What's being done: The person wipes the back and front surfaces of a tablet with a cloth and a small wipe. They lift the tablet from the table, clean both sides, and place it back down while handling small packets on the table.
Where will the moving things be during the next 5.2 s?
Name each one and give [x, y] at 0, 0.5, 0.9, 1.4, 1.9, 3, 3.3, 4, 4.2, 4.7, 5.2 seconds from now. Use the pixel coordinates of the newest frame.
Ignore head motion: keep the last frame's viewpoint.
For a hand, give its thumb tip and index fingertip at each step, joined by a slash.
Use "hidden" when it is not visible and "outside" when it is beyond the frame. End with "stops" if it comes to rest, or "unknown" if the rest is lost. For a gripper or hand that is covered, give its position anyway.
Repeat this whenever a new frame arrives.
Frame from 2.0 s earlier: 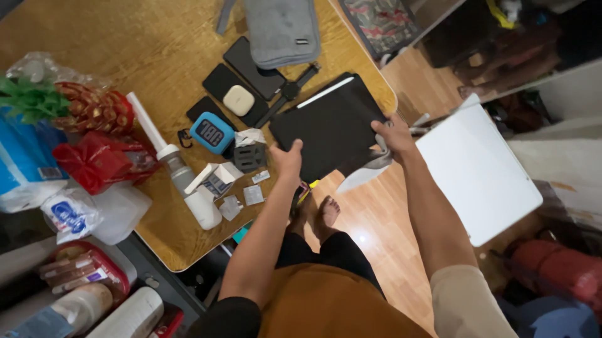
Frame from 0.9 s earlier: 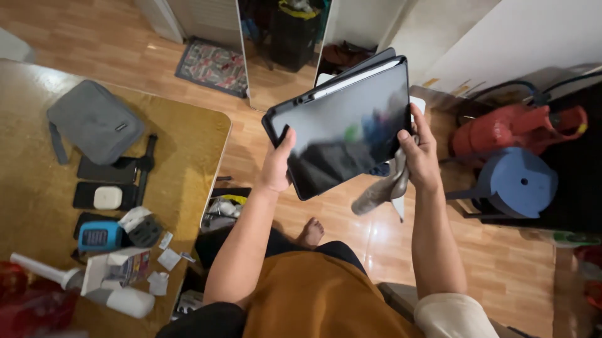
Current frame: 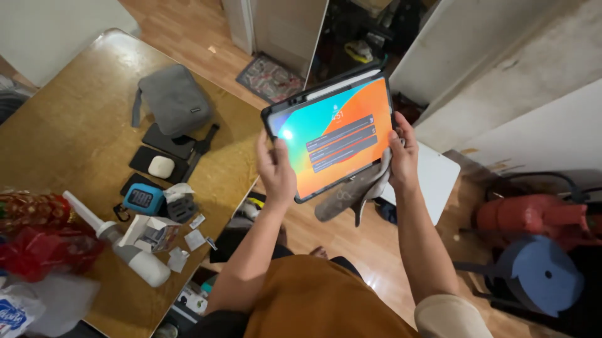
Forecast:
tablet in black case with stylus: [331, 134] [334, 124] [342, 121] [330, 115] [313, 111] [234, 135] [214, 184] [206, 212] [206, 212] [185, 214] [185, 214]
gray cleaning cloth: [357, 194] [356, 184] [362, 183] [357, 176] [346, 170] [300, 173] [284, 195] [277, 175] [218, 128] [134, 164] [134, 164]
small white wipe packet: [195, 239] [195, 239] [195, 239] [195, 239] [195, 239] [195, 239] [195, 239] [195, 239] [195, 239] [195, 239] [160, 303]
left hand: [281, 142]/[272, 125] [278, 127]/[297, 107] [278, 121]/[298, 106] [274, 118]/[289, 111] [269, 120]/[268, 131] [213, 155]/[196, 151] [211, 207]/[185, 208] [216, 229]/[189, 237] [217, 228]/[193, 232] [186, 302]/[180, 300] [185, 292]/[178, 290]
right hand: [392, 131]/[398, 115] [396, 130]/[406, 113] [404, 130]/[415, 112] [397, 120]/[408, 101] [388, 116]/[395, 98] [301, 118]/[304, 100] [268, 154]/[268, 140] [234, 164]/[241, 156] [149, 153]/[153, 145] [167, 264]/[169, 265] [184, 285]/[182, 280]

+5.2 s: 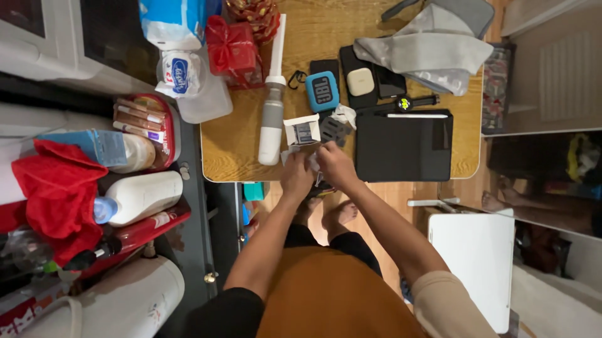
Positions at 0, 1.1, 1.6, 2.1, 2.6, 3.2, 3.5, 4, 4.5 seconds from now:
small white wipe packet: [314, 161] [373, 162] [384, 137] [386, 148] [368, 160] [358, 140] [363, 123] [361, 115] [460, 172]
small white wipe packet: hidden [366, 163] [303, 148] stops
left hand: [310, 163]/[307, 154] [374, 149]/[372, 154] [307, 146]/[289, 142] [387, 142]/[386, 144] [376, 152]/[371, 155] [362, 129]/[362, 136] [352, 109]/[356, 116] [364, 101]/[366, 87] [472, 155]/[483, 149]
right hand: [316, 159]/[320, 154] [380, 150]/[376, 155] [384, 139]/[387, 135] [389, 147]/[387, 149] [377, 148]/[373, 156] [366, 135]/[372, 139] [384, 118]/[378, 129] [367, 101]/[364, 89] [461, 181]/[461, 181]

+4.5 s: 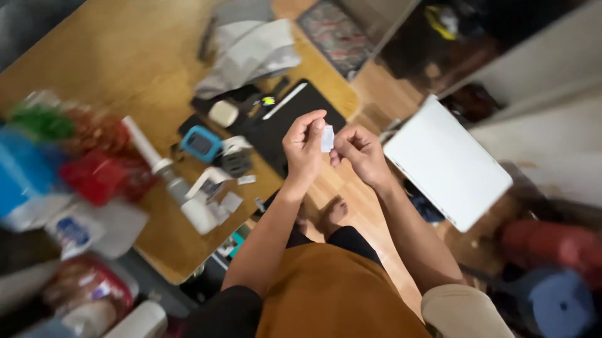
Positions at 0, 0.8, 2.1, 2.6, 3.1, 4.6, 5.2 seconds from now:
small white wipe packet: [326, 138] [441, 168] [361, 154] [312, 190] hidden hidden hidden
small white wipe: hidden hidden [416, 154] [335, 150] [366, 151] [397, 162] [362, 160]
left hand: [319, 122]/[322, 112] [432, 139]/[437, 144] [351, 143]/[355, 143] [283, 171]/[282, 177] [367, 159]/[366, 146] [388, 154]/[397, 154] [359, 158]/[362, 153]
right hand: [334, 143]/[335, 143] [443, 177]/[447, 172] [421, 155]/[427, 148] [336, 152]/[339, 147] [369, 151]/[367, 143] [397, 161]/[404, 151] [362, 154]/[367, 152]

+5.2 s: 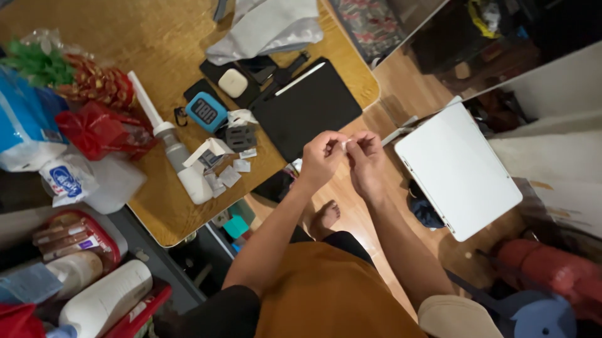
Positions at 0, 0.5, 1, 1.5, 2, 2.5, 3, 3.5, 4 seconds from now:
tablet in black case with stylus: [307, 109] [292, 104] [292, 106] [294, 103] [293, 102] [314, 92] [433, 116] [483, 140] [520, 159]
small white wipe: [344, 146] [341, 94] [343, 94] [343, 93] [341, 93] [384, 93] [488, 160] [446, 167] [457, 169]
left hand: [342, 143]/[346, 138] [276, 135]/[252, 138] [273, 125]/[253, 133] [266, 114]/[254, 112] [264, 122]/[241, 115] [297, 111]/[289, 109] [384, 119]/[374, 121] [439, 143]/[421, 154] [481, 155]/[457, 162]
right hand: [345, 140]/[350, 138] [348, 98]/[346, 91] [349, 94]/[348, 89] [348, 96]/[349, 89] [346, 95]/[347, 88] [391, 98]/[391, 92] [491, 164]/[491, 169] [449, 181]/[440, 184] [449, 187]/[451, 174]

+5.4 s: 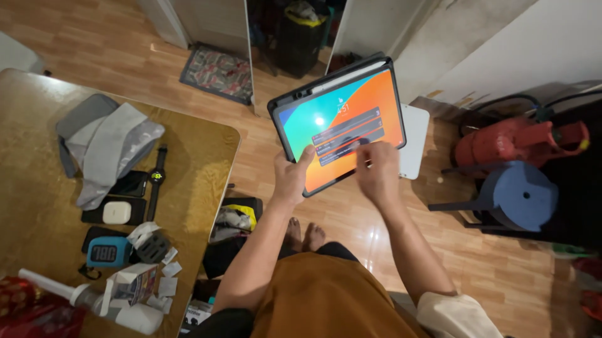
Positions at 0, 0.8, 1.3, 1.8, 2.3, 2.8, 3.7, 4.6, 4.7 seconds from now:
tablet in black case with stylus: [339, 127] [410, 110] [411, 110] [423, 121] [420, 124] [416, 117] [446, 108] [439, 115] [437, 116]
small white wipe: [356, 146] [395, 145] [436, 128] [479, 111] [473, 111] [496, 105] [470, 100] [449, 98] [430, 116]
left hand: [319, 139]/[316, 144] [386, 128]/[383, 125] [390, 127]/[385, 124] [396, 107]/[410, 111] [377, 110]/[396, 105] [400, 125]/[363, 111] [417, 133]/[407, 134] [410, 142]/[404, 139] [411, 139]/[405, 136]
right hand: [357, 158]/[357, 162] [398, 154]/[399, 153] [432, 133]/[430, 135] [477, 116]/[475, 123] [474, 119]/[472, 124] [500, 109]/[496, 113] [465, 115]/[460, 115] [444, 109]/[446, 113] [436, 115]/[438, 118]

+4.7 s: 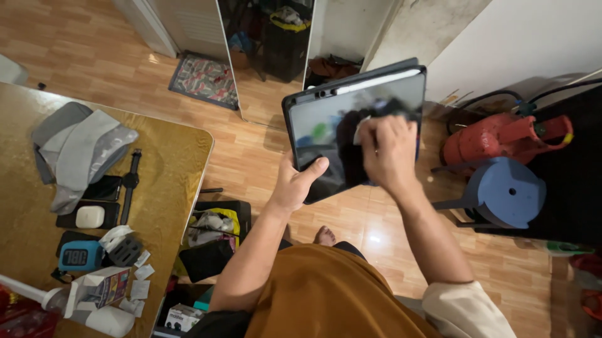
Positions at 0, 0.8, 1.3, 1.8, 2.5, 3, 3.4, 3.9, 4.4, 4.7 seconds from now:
tablet in black case with stylus: [354, 131] [350, 135] [347, 131] [354, 132] [354, 134] [357, 137] [357, 137] [353, 136] [340, 113] [336, 107]
small white wipe: [361, 130] [376, 110] [449, 96] [405, 103] [354, 109] [336, 130] [350, 111] [359, 112] [400, 120] [350, 139]
left hand: [331, 155]/[326, 151] [326, 158]/[322, 149] [323, 152]/[315, 149] [328, 154]/[321, 154] [326, 159]/[320, 154] [328, 160]/[323, 152] [327, 159]/[321, 151] [326, 158]/[319, 152] [315, 138]/[305, 129] [317, 140]/[307, 126]
right hand: [368, 129]/[368, 132] [371, 123]/[374, 125] [455, 94]/[456, 93] [399, 113]/[398, 111] [352, 127]/[356, 139] [347, 140]/[348, 150] [358, 122]/[357, 128] [363, 128]/[365, 140] [406, 128]/[407, 123] [356, 152]/[354, 147]

